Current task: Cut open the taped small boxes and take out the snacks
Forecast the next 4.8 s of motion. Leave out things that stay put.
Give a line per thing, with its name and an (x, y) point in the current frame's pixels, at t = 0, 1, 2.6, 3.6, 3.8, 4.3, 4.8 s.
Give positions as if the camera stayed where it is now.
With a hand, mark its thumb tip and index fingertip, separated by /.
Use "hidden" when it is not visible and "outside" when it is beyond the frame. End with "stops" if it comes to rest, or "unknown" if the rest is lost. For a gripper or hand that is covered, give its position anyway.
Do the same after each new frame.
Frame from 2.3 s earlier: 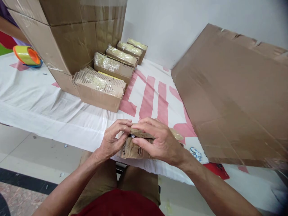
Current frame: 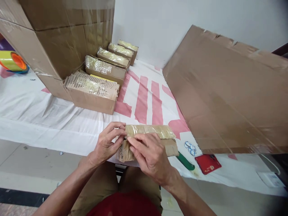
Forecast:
small worn cardboard box with torn flaps: (148, 143) (144, 145) (129, 140) stops
scrap of clear tape: hidden hidden (228, 197) (206, 207) (203, 204) (199, 204) (195, 175)
left hand: (122, 133)/(127, 134) (123, 130)/(136, 123) unknown
right hand: (134, 145)/(127, 144) (145, 123)/(145, 127) (229, 197)/(226, 190) (210, 209)/(211, 203) (210, 209)/(210, 202) (205, 204)/(202, 202) (197, 175)/(194, 175)

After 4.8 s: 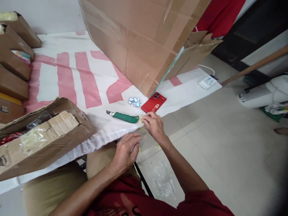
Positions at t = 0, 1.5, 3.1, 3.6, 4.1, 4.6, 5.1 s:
small worn cardboard box with torn flaps: (45, 138) (48, 132) (50, 127) stops
left hand: (138, 142)/(144, 139) outside outside outside outside unknown
right hand: (143, 118)/(142, 120) (41, 135)/(28, 119) unknown

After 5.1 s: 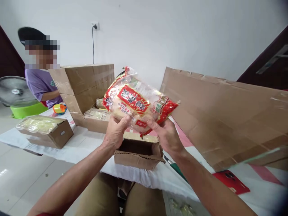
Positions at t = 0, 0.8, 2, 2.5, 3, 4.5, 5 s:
small worn cardboard box with torn flaps: (137, 152) (137, 152) (137, 152) (137, 152) (137, 152) (139, 147) (120, 136)
red and white rice cracker bag: (139, 103) (113, 66) (101, 128) (112, 111) (110, 107) stops
small cardboard box with printed flaps: (97, 119) (97, 119) (97, 119) (113, 101) stops
small taped cardboard box: (103, 104) (103, 104) (103, 104) (118, 93) stops
small taped cardboard box: (115, 98) (115, 98) (115, 98) (121, 89) stops
left hand: (127, 112)/(123, 107) (87, 85)/(82, 80) (107, 133)/(97, 124) (116, 116)/(109, 108) (112, 121)/(109, 111) (120, 156)/(115, 142) (103, 145)/(100, 134)
right hand: (150, 120)/(148, 111) (126, 87)/(131, 79) (130, 120)/(130, 122) (174, 136)/(173, 138) (170, 148)/(170, 147) (158, 165)/(170, 147) (138, 147)/(141, 131)

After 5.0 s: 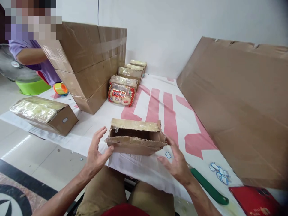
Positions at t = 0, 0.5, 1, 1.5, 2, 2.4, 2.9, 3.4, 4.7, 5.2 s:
small worn cardboard box with torn flaps: (136, 137) (133, 131) (136, 132) (136, 133) (115, 100) (115, 100) (112, 101) stops
small cardboard box with yellowish tape: (44, 115) (44, 115) (44, 115) (44, 115) (44, 115) (44, 115) (44, 115) (44, 115) (149, 145) (147, 145)
green utility knife: (208, 186) (208, 186) (208, 186) (208, 186) (208, 186) (208, 186) (208, 186) hidden (191, 171) (199, 172)
left hand: (113, 143)/(109, 129) (112, 141)/(115, 142) (113, 141)/(115, 137) (116, 141)/(110, 131) (105, 105)/(102, 103) (107, 107)/(99, 103) (112, 118)/(109, 108) (15, 104)/(9, 103) (131, 139)/(129, 126) (125, 143)/(129, 128)
right hand: (159, 153)/(163, 131) (138, 133)/(143, 131) (145, 126)/(145, 115) (154, 146)/(154, 132) (128, 112)/(129, 104) (129, 116)/(130, 109) (127, 118)/(128, 112) (74, 125)/(73, 114) (194, 176)/(189, 166) (200, 176)/(196, 169)

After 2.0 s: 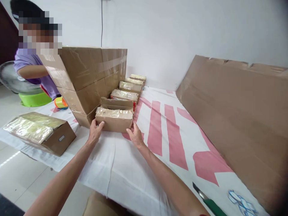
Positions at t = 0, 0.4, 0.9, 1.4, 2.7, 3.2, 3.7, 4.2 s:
small cardboard box with yellowish tape: (40, 133) (40, 133) (40, 133) (40, 133) (153, 171) (150, 170) (149, 169) (153, 173)
green utility knife: (211, 203) (211, 203) (211, 203) hidden (205, 203) (216, 206) (227, 213) (146, 169)
left hand: (104, 121)/(101, 118) (106, 123)/(98, 118) (111, 135)/(108, 123) (6, 123)/(0, 121) (132, 164)/(130, 147) (125, 169)/(130, 149) (126, 168)/(130, 149) (131, 167)/(133, 144)
right hand: (128, 128)/(129, 119) (129, 132)/(130, 124) (126, 135)/(128, 127) (69, 145)/(68, 132) (210, 210)/(201, 196) (217, 212)/(210, 201) (222, 204)/(212, 196) (153, 165)/(150, 162)

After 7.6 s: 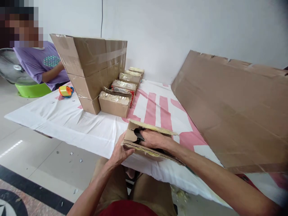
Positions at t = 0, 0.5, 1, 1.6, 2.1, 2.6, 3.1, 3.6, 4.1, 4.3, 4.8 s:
small cardboard box with yellowish tape: (148, 142) (148, 138) (148, 138) (148, 138) (148, 138) (148, 138) (148, 138) (144, 137) (145, 137) stops
green and white drink carton: (156, 135) (171, 127) (174, 122) hidden (91, 129) (105, 118) (112, 115) stops
left hand: (135, 149)/(128, 131) (124, 137)/(115, 119) (156, 128)/(144, 109) unknown
right hand: (141, 141)/(141, 138) (180, 133)/(172, 123) (209, 148)/(198, 105) unknown

